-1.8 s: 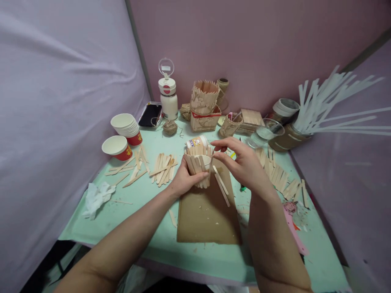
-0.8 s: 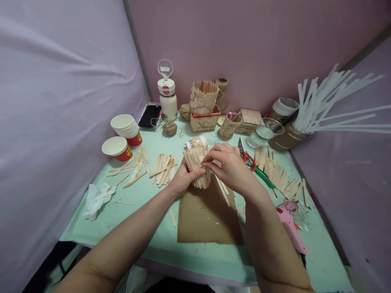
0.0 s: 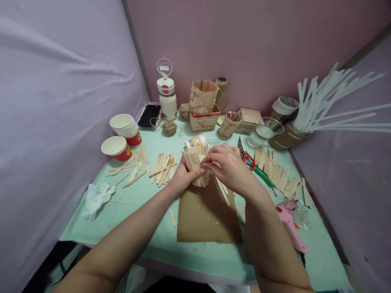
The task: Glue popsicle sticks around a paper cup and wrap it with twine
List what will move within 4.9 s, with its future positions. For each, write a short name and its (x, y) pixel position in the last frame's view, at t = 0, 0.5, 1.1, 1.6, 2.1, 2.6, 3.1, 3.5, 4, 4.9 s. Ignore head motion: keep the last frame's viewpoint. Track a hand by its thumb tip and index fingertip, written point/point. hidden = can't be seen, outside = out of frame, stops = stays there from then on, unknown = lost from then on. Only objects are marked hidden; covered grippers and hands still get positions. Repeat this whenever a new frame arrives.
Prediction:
paper cup covered with popsicle sticks: (195, 166) (198, 166) (200, 168) (203, 172) (207, 176) (210, 178) (211, 178) (211, 178) (211, 178) (204, 172)
pink hot glue gun: (290, 225) (290, 225) (292, 224) (300, 222) (262, 229) (249, 227) (248, 227) (249, 228) (250, 228) (284, 231)
left hand: (206, 168)/(200, 154) (201, 167)/(201, 156) (202, 171)/(205, 162) (208, 181)/(209, 166) (212, 191)/(212, 176) (215, 195)/(213, 182) (215, 196)/(213, 183) (216, 196)/(214, 184) (216, 196)/(214, 183) (211, 183)/(207, 167)
right hand: (205, 161)/(203, 168) (278, 209)/(277, 203) (280, 224)/(290, 219) (289, 221)/(291, 217) (247, 232)/(232, 228) (233, 233)/(225, 214) (233, 233)/(224, 215) (233, 234)/(224, 217) (232, 234)/(224, 212) unknown

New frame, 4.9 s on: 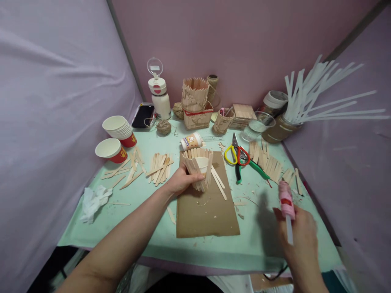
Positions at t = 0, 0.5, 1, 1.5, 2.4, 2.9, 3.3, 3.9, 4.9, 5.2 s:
pink hot glue gun: (270, 215) (283, 216) stops
wooden popsicle stick: (219, 186) (219, 186) (215, 184) (213, 176) (211, 170) (211, 172) (212, 172) (211, 172) (211, 174) hidden
left hand: (205, 178)/(202, 163) (202, 172)/(199, 159) (202, 171)/(200, 158) (206, 175)/(204, 162) (209, 180)/(205, 166) (212, 179)/(209, 170) (213, 180)/(208, 172) (211, 178)/(208, 171) (209, 178)/(207, 171) (214, 183)/(209, 173)

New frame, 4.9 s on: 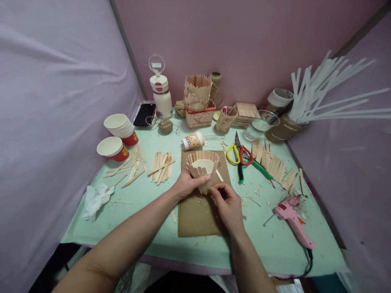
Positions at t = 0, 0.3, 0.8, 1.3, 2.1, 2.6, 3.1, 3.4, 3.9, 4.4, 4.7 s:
paper cup covered with popsicle sticks: (203, 171) (205, 171) (212, 176) (212, 175) (212, 173) (207, 171) (203, 172) (201, 171) (202, 172) (207, 175) (208, 176)
pink hot glue gun: (292, 221) (292, 221) (292, 221) (292, 221) (292, 221) (292, 221) (292, 221) (292, 220) (290, 215) (280, 221) (245, 222)
left hand: (212, 177)/(209, 171) (216, 183)/(211, 172) (220, 195)/(209, 159) (218, 196)/(209, 160) (216, 191)/(203, 156) (211, 181)/(205, 161) (206, 174)/(210, 161) (204, 171)/(208, 162) (205, 173)/(208, 163) (215, 185)/(211, 171) (217, 188)/(212, 176)
right hand: (210, 187)/(212, 191) (220, 187)/(224, 179) (216, 192)/(213, 186) (214, 189)/(212, 193) (221, 190)/(222, 169) (262, 205)/(262, 208) (290, 218)/(294, 222) (282, 220)/(301, 219) (288, 217)/(291, 215) (261, 220)/(249, 211) (240, 233)/(227, 213)

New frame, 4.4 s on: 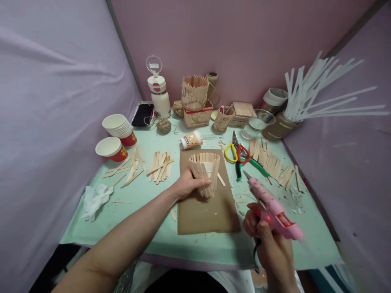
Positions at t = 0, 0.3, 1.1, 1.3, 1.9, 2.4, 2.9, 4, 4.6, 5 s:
paper cup covered with popsicle sticks: (205, 173) (206, 174) (207, 174) (207, 174) (207, 174) (197, 166) (196, 163) (195, 163) (197, 165) (198, 164)
pink hot glue gun: (272, 211) (241, 213) (235, 213) (235, 213) (235, 212) (280, 204) (288, 212) (287, 216) stops
wooden popsicle stick: (221, 179) (221, 179) (221, 179) (221, 179) (221, 179) (221, 179) (221, 179) (242, 151) (217, 164) (212, 168)
left hand: (213, 182)/(209, 169) (215, 185)/(210, 174) (215, 187)/(212, 176) (215, 186)/(212, 176) (216, 186)/(211, 177) (206, 171)/(201, 159) (204, 168)/(198, 156) (203, 166)/(199, 154) (206, 170)/(202, 159) (210, 173)/(206, 165)
right hand: (258, 215)/(246, 207) (237, 227)/(225, 209) (230, 222)/(226, 217) (229, 221)/(226, 218) (228, 220)/(226, 219) (271, 210)/(276, 208) (274, 205)/(279, 198) (236, 168)/(236, 157) (216, 169)/(212, 162) (214, 169)/(215, 170)

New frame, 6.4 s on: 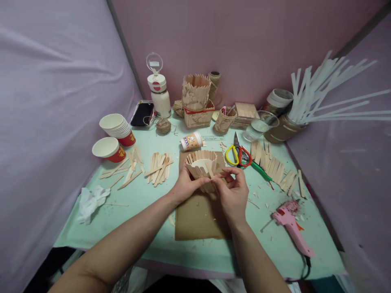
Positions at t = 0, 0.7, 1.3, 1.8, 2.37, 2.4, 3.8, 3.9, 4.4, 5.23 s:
paper cup covered with popsicle sticks: (202, 169) (199, 171) (194, 168) (194, 167) (187, 160) (187, 160) (188, 161) (191, 162) (198, 166) (195, 167)
wooden popsicle stick: (211, 172) (205, 174) (201, 169) (202, 169) hidden hidden hidden hidden hidden hidden
left hand: (212, 178)/(198, 157) (209, 174)/(206, 164) (203, 167)/(199, 157) (205, 170)/(201, 158) (194, 164)/(189, 158) (194, 165)/(189, 158) (202, 170)/(192, 158) (203, 171)/(189, 152) (208, 180)/(191, 150) (206, 181)/(190, 152)
right hand: (214, 176)/(224, 171) (209, 177)/(214, 176) (208, 182)/(201, 171) (210, 183)/(203, 171) (208, 175)/(207, 179) (207, 176)/(207, 180) (208, 176)/(207, 180) (210, 174)/(209, 177) (214, 174)/(213, 171) (209, 175)/(193, 157)

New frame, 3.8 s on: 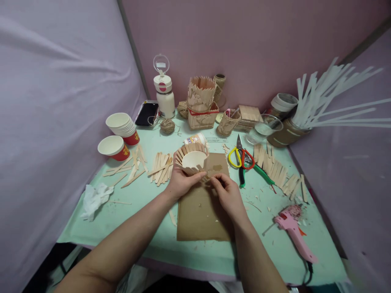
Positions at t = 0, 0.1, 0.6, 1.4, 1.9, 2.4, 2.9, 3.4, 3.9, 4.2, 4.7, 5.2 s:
paper cup covered with popsicle sticks: (192, 161) (195, 163) (202, 167) (199, 167) (198, 168) (195, 164) (192, 160) (193, 158) (194, 161) (193, 159) (194, 159) (194, 155)
left hand: (206, 171)/(196, 159) (207, 172)/(193, 153) (211, 181)/(195, 151) stops
right hand: (211, 177)/(210, 181) (214, 175)/(212, 178) (217, 175)/(216, 172) (213, 176)/(198, 158) (208, 173)/(197, 165) (231, 171)/(239, 150) (197, 177)/(206, 158) (204, 175)/(210, 163) (207, 175)/(210, 163) (207, 174)/(210, 164) (210, 174)/(212, 165) (210, 173)/(212, 165)

